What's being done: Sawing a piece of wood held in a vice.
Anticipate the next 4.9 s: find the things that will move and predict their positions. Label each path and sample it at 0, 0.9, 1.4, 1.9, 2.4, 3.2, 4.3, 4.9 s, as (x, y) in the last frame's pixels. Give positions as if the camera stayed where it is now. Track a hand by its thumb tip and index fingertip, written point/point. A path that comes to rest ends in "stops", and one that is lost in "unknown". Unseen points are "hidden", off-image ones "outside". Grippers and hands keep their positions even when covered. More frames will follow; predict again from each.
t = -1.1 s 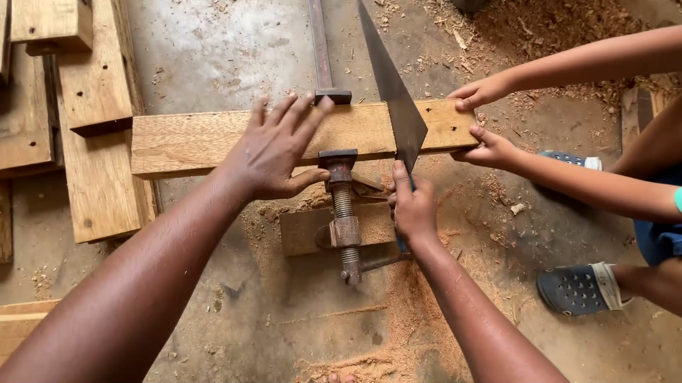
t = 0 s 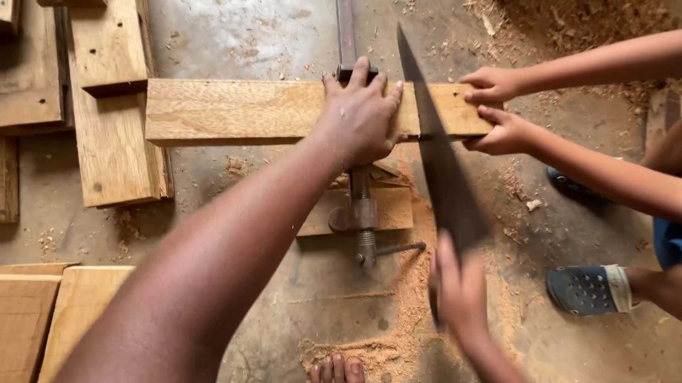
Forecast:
hand saw with blue handle: (442, 181) (485, 276) (450, 255) (451, 185) (451, 190) (437, 123) (444, 134) (463, 228)
left hand: (392, 119)/(398, 79) (398, 129)/(401, 93) (400, 135)/(400, 79) (396, 128)/(404, 91) (400, 137)/(405, 95) (399, 151)/(399, 102) (413, 139)/(416, 103) (408, 138)/(414, 93)
right hand: (441, 243)/(435, 278) (456, 287)/(456, 283) (447, 279)/(457, 252) (445, 274)/(452, 244) (444, 248)/(441, 251) (438, 183)/(428, 208) (442, 190)/(437, 217) (464, 305)/(459, 309)

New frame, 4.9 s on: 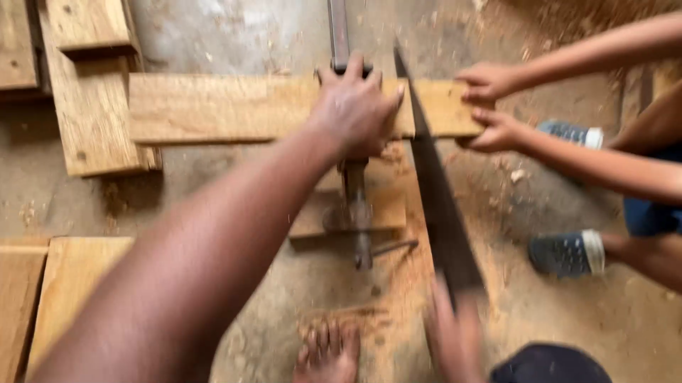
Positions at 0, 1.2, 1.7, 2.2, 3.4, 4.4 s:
hand saw with blue handle: (442, 218) (445, 250) (482, 238) (455, 235) (451, 229) (451, 229)
metal vice screw handle: (390, 248) (390, 248) (390, 248) (390, 248) (361, 263) (368, 278)
left hand: (395, 135)/(401, 91) (384, 141)/(387, 93) (387, 142)/(386, 95) (387, 140)/(383, 91) (343, 271)/(330, 264) (374, 282)/(334, 279)
right hand: (442, 288)/(437, 292) (447, 300)/(440, 310) (494, 303)/(463, 326) (465, 293)/(442, 305) (366, 264)/(360, 247) (372, 271)/(371, 266)

